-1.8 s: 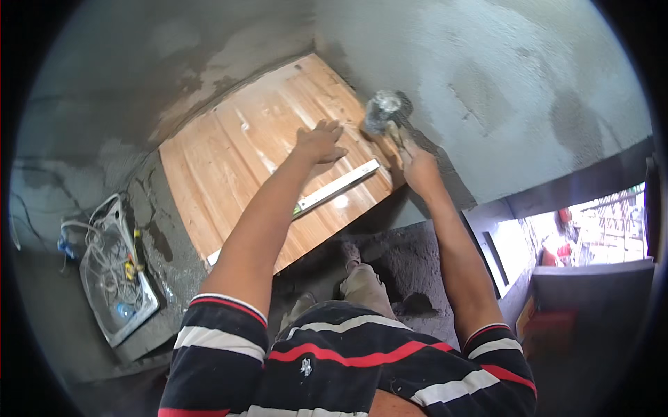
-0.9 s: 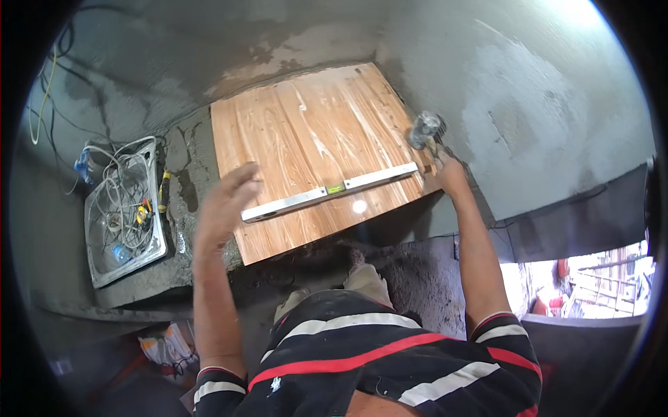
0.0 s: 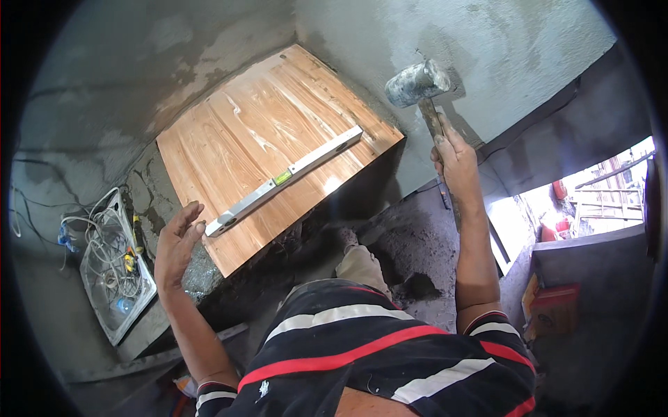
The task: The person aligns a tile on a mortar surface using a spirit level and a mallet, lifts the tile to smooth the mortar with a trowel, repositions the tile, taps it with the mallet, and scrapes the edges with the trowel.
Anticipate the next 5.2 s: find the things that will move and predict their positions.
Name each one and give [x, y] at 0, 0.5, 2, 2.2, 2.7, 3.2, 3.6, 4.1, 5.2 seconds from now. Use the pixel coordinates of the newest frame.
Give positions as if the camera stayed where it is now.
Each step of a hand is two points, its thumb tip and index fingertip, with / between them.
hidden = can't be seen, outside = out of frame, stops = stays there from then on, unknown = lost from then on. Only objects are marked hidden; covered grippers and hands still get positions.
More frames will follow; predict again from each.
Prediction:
rubber mallet with wooden handle: [426, 105] [375, 88] [310, 54] [307, 44] [369, 94] [445, 195] [447, 197] [422, 235] [367, 301]
left hand: [203, 226]/[196, 207] [208, 161]/[203, 149] [286, 95]/[277, 93] [205, 126]/[192, 117] [182, 243]/[177, 223] [215, 234]/[211, 220] [219, 242]/[217, 229] [217, 326]/[220, 323] [237, 374]/[236, 372]
right hand: [440, 138]/[440, 117] [390, 110]/[386, 94] [328, 67]/[320, 58] [330, 58]/[324, 47] [368, 127]/[363, 116] [431, 213]/[428, 197] [435, 217]/[430, 211] [414, 251]/[410, 255] [372, 312]/[377, 311]

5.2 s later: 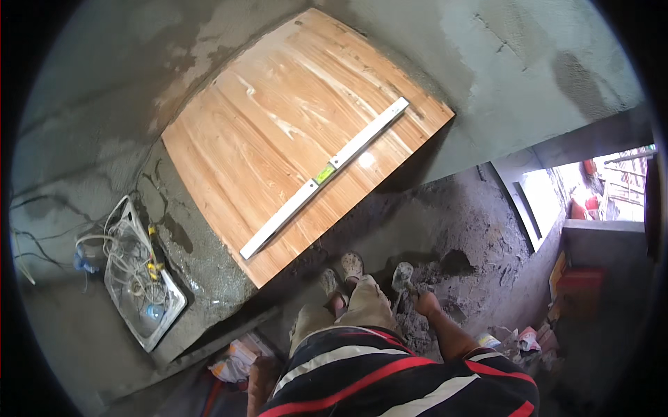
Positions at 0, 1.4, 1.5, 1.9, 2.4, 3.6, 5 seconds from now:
rubber mallet with wooden handle: [408, 286] [406, 308] [404, 308] [410, 286] [430, 261] [333, 11] [357, 8]
left hand: [275, 367]/[274, 365] [254, 321]/[259, 310] [243, 322]/[250, 310] [191, 253]/[200, 228] [300, 89]/[283, 75] [319, 52]/[301, 42] [320, 54]/[302, 44]
right hand: [412, 298]/[417, 297] [404, 319]/[413, 318] [404, 317]/[412, 316] [410, 296]/[416, 295] [432, 273]/[434, 275] [354, 27]/[351, 21] [382, 33]/[380, 22]

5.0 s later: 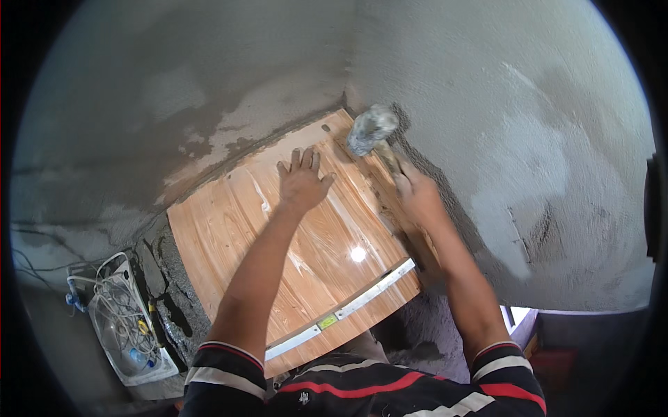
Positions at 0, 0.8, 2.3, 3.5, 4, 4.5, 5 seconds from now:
rubber mallet with wooden handle: [383, 149] [469, 305] [145, 391] [139, 355] stops
left hand: [330, 174]/[314, 153] [332, 140]/[353, 130] outside outside/[209, 411] [248, 410]/[245, 398] [242, 389]/[236, 375] [250, 368]/[228, 349]
right hand: [400, 179]/[401, 161] [470, 329]/[470, 309] [164, 403]/[159, 391] outside/[222, 414] [358, 402]/[362, 400] [425, 283]/[429, 266] [421, 252]/[417, 233]

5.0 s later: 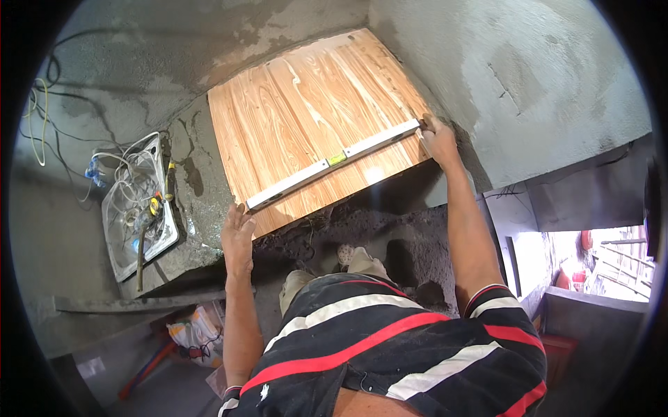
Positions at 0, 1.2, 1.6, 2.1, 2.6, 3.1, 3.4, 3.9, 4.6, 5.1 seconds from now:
silver spirit level: [336, 160] [336, 161] [338, 162] [289, 162] [125, 204] [133, 216] [136, 213] [130, 217] stops
trowel with yellow and black handle: [171, 167] [171, 167] [171, 167] [171, 167] [171, 167] [171, 167] [171, 167] [173, 163] [216, 148] [450, 174]
left hand: [252, 220]/[235, 205] [254, 227]/[241, 214] [255, 219]/[248, 205] [198, 227]/[192, 218] [104, 249]/[103, 240] [118, 255]/[119, 250] [117, 255]/[118, 251] [107, 261]/[102, 251] [193, 292]/[197, 275] [255, 287]/[258, 272]
right hand: [429, 130]/[426, 115] [425, 135]/[423, 128] [424, 136]/[420, 120] [396, 126]/[392, 112] [176, 151]/[178, 145] [162, 167]/[160, 164] [164, 170]/[166, 168] [184, 169]/[188, 165] [231, 174]/[252, 165] [462, 191]/[465, 200]

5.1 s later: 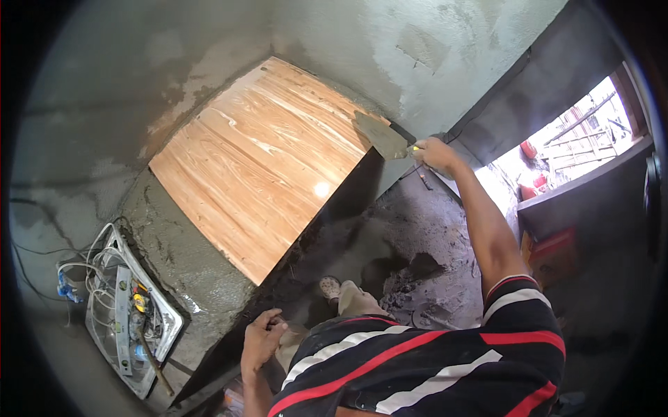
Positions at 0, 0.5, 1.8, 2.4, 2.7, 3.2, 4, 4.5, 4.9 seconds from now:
trowel with yellow and black handle: [398, 146] [372, 112] [187, 268] [348, 198] [351, 163] stops
left hand: [286, 327]/[280, 312] [288, 322]/[280, 310] [278, 344]/[272, 328] [276, 289]/[264, 267] [269, 273]/[264, 254] [270, 266]/[269, 240] [275, 268]/[275, 241] [271, 268]/[272, 243] [272, 270]/[272, 245]
right hand: [414, 154]/[420, 160] [379, 114]/[391, 116] [195, 254]/[203, 266] [334, 215]/[335, 213] [345, 178]/[346, 183] [337, 176]/[338, 174] [343, 174]/[345, 172] stops

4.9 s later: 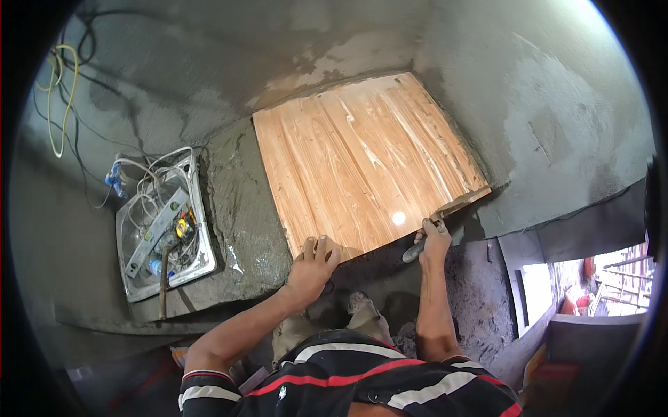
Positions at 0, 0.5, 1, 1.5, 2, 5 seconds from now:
trowel with yellow and black handle: [443, 213] [443, 211] [457, 197] [490, 143] [472, 59] [273, 239]
large wood-patterned tile: [367, 160] [366, 158] [369, 155] [367, 134] [360, 77] [331, 72]
left hand: [322, 270]/[335, 250] [323, 269]/[334, 250] [320, 266]/[332, 248] [288, 223]/[304, 207] [236, 87]/[242, 67] [220, 1]/outside
right hand: [426, 219]/[429, 218] [427, 218]/[426, 218] [442, 204]/[442, 206] [465, 151]/[465, 153] [460, 37]/[457, 42] [264, 258]/[268, 264]

